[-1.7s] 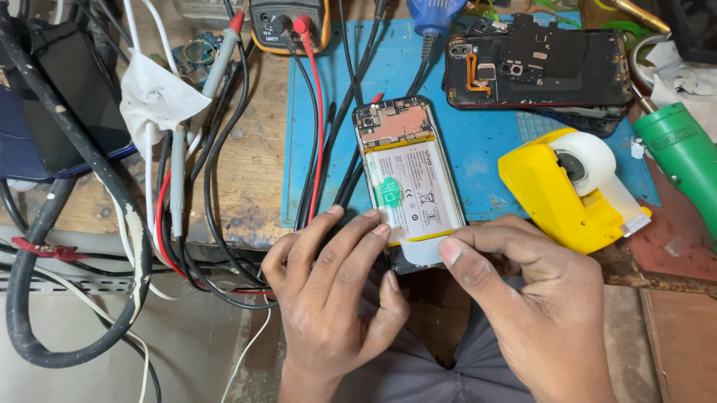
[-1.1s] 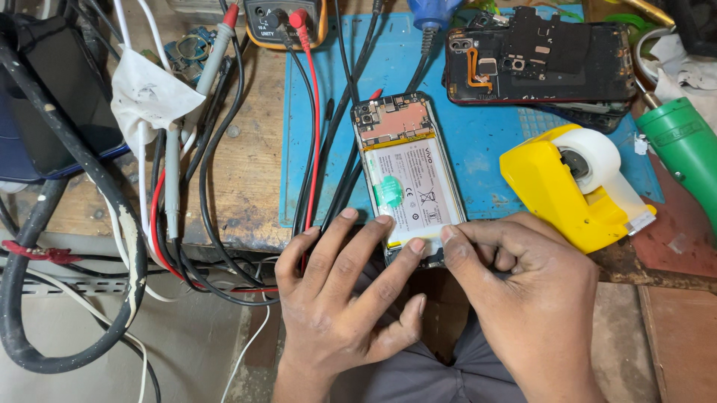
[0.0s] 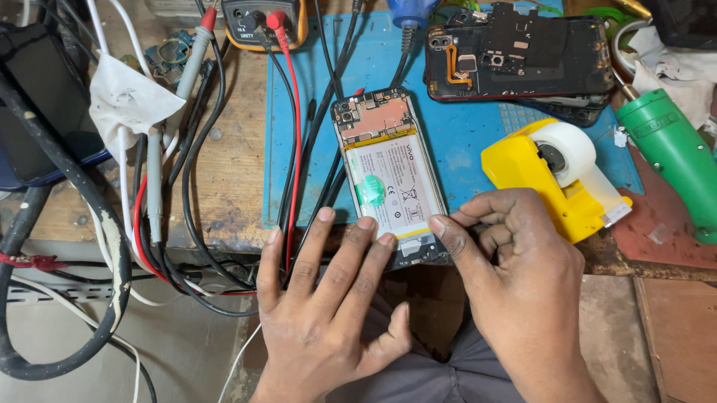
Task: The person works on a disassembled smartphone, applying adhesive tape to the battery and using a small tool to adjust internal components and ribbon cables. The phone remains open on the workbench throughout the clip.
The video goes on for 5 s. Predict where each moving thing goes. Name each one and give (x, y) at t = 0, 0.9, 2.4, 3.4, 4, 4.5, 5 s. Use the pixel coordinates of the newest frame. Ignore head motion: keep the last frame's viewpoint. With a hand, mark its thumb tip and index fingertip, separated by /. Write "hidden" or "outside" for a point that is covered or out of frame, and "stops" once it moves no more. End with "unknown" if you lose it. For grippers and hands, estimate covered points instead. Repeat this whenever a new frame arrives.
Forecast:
yellow tape dispenser: (553, 177) (564, 188) (561, 195) (555, 177) stops
piece of translucent tape: hidden hidden hidden (490, 331) (441, 239) (437, 232) (434, 230)
left hand: (405, 298)/(386, 235) (593, 238)/(603, 123) (630, 228)/(585, 137) (488, 358)/(478, 343) (437, 285)/(413, 252) (448, 292)/(432, 251) (439, 276)/(435, 244)
right hand: (443, 225)/(470, 217) (622, 191)/(593, 197) (600, 251)/(592, 246) (527, 353)/(508, 313) (461, 240)/(457, 235) (454, 230)/(453, 220) (449, 232)/(454, 206)

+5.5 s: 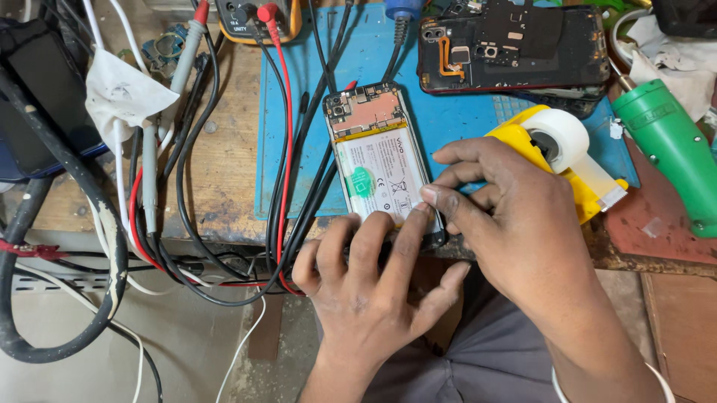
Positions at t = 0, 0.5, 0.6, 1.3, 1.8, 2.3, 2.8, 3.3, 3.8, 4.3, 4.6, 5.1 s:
open smartphone with white battery: (381, 170) (388, 168) (388, 169) (382, 169) (386, 168) (386, 164) (395, 150) (386, 172) (386, 177) (429, 181) (476, 163) (480, 155)
yellow tape dispenser: (555, 160) (555, 160) (555, 160) (555, 160) (555, 160) (555, 160) (555, 160) (555, 160) (565, 149) (631, 135) outside outside
piece of translucent tape: hidden (403, 228) (399, 230) (399, 230) (399, 230) (399, 230) (400, 234) (400, 237) (452, 214) (501, 201) (542, 159) (547, 150)
piece of translucent tape: (427, 219) (427, 221) (427, 221) (427, 221) (427, 221) (427, 221) (425, 226) (424, 231) (464, 190) (505, 177) (536, 132) (539, 123)
left hand: (460, 262)/(415, 212) (431, 272)/(406, 229) (399, 263)/(375, 228) (397, 255)/(375, 223) (406, 251)/(341, 175) (403, 198)/(333, 157) (423, 152)/(346, 135) (371, 147)/(344, 133) (404, 180)/(351, 138) (453, 213)/(381, 147) (514, 245)/(417, 149) (468, 199)/(412, 60)
right hand: (434, 193)/(440, 158) (437, 188)/(444, 158) (436, 190)/(444, 160) (432, 193)/(441, 164) (433, 191)/(442, 161) (435, 192)/(448, 161) (446, 200)/(452, 161) (453, 205)/(467, 176) (555, 202)/(672, 101) (628, 190)/outside outside outside

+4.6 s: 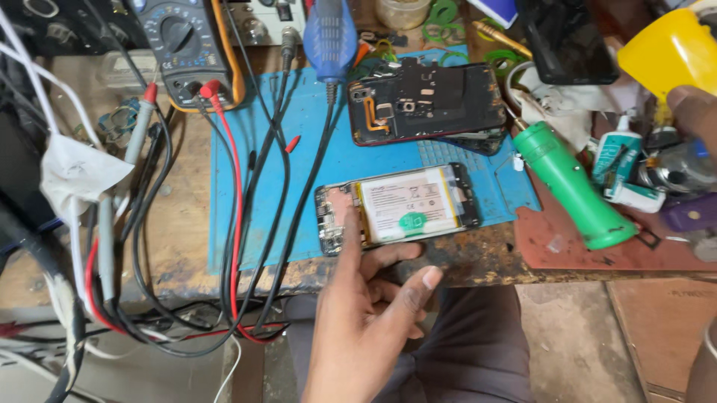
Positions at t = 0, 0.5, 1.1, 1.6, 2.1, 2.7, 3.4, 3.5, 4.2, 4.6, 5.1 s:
open smartphone with white battery: (399, 209) (390, 206) (407, 212) (424, 208) stops
yellow tape dispenser: (676, 62) (664, 54) stops
piece of translucent tape: (456, 199) (457, 193) (472, 206) (482, 203) (482, 203) (482, 203) (482, 203) (482, 203) (482, 203) (482, 203) hidden
piece of translucent tape: (449, 177) (448, 171) (465, 184) (475, 180) (475, 180) (475, 180) (475, 180) (475, 180) (475, 180) hidden hidden
black motherboard cover plate: (430, 90) (430, 90) (430, 90) (420, 82) (422, 78) (326, 181) (310, 175) (309, 175) (308, 174) (309, 171) (310, 168)
black phone back cover with orange ribbon cable: (427, 107) (427, 107) (427, 107) (427, 107) (427, 107) (427, 107) (421, 111) (420, 112) (420, 137) (416, 133) (416, 133)
left hand: (425, 281)/(345, 203) (388, 244)/(318, 141) (404, 255)/(345, 141) (421, 250)/(365, 140) (419, 252)/(362, 143) (300, 180)/(275, 142) (288, 172)/(269, 140) (288, 173)/(269, 141) (289, 172)/(269, 140) (295, 174)/(261, 137) (300, 174)/(265, 138)
right hand: (638, 101)/(646, 81) (657, 80)/outside (480, 136)/(463, 33) (424, 107)/(430, 56) (427, 90)/(430, 45) (351, 158)/(348, 101) (445, 150)/(422, 62) (442, 152)/(425, 63) (445, 175)/(422, 83) (416, 160)/(407, 139) (384, 169)/(381, 159)

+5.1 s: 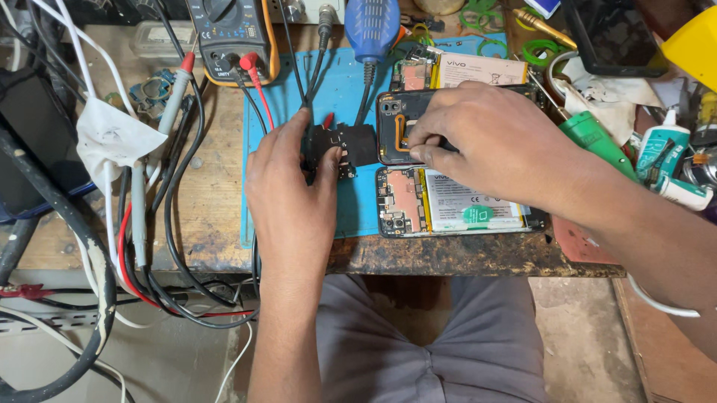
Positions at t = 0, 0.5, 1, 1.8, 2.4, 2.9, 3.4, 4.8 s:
left hand: (333, 154)/(301, 112) (334, 149)/(320, 114) (352, 154)/(348, 128) (389, 188)/(395, 169) (389, 158)/(383, 146) (389, 176)/(386, 162) (390, 179)/(386, 164) (393, 180)/(388, 163)
right hand: (422, 155)/(418, 144) (415, 168)/(407, 151) (430, 186)/(407, 166) (455, 185)/(419, 167) (458, 190)/(413, 173) (458, 186)/(411, 170) stops

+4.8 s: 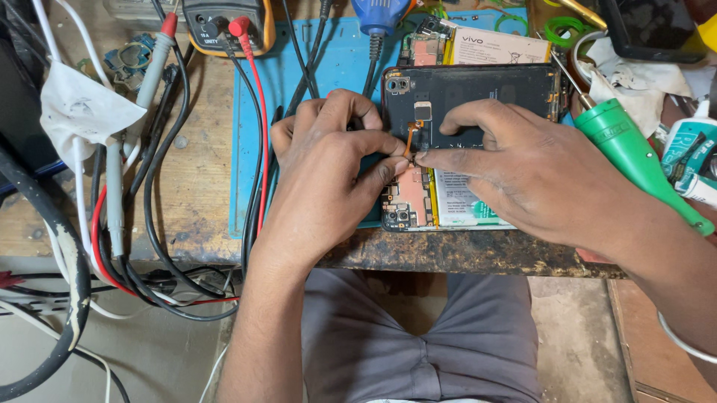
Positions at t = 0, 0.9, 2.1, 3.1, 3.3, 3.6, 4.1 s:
left hand: (407, 171)/(401, 151) (407, 165)/(411, 144) (397, 170)/(401, 142) (348, 166)/(317, 114) stops
right hand: (478, 182)/(423, 161) (474, 183)/(429, 156) (487, 180)/(435, 169) (502, 103)/(496, 82) (477, 120)/(468, 102) (442, 141)/(429, 122) (427, 129)/(426, 115)

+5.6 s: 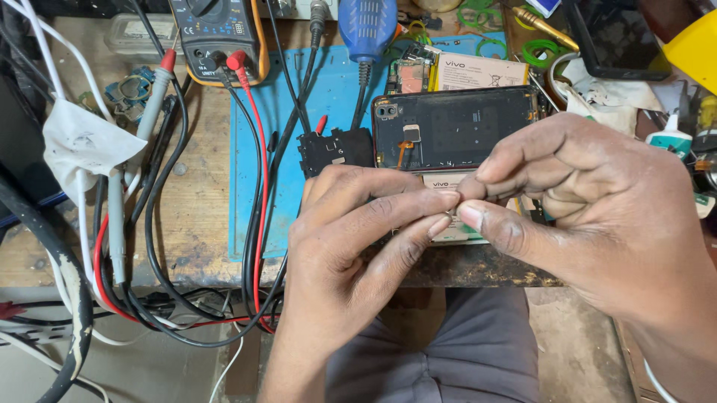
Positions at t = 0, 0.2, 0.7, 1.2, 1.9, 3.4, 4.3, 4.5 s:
tiny metal connector bracket: (455, 212) (460, 213) (452, 207) (437, 208) (444, 170) (409, 173) stops
left hand: (435, 227)/(441, 192) (442, 228)/(439, 203) (455, 246)/(457, 209) (453, 237)/(440, 215) (426, 190)/(432, 174) (389, 214)/(397, 173) (392, 216)/(400, 176) (394, 218)/(400, 177)
right hand: (483, 212)/(490, 169) (494, 209)/(494, 163) (495, 232)/(468, 201) (484, 225)/(456, 219) (459, 177)/(446, 147) (432, 189)/(417, 166) (444, 197)/(423, 170) (444, 197)/(424, 172)

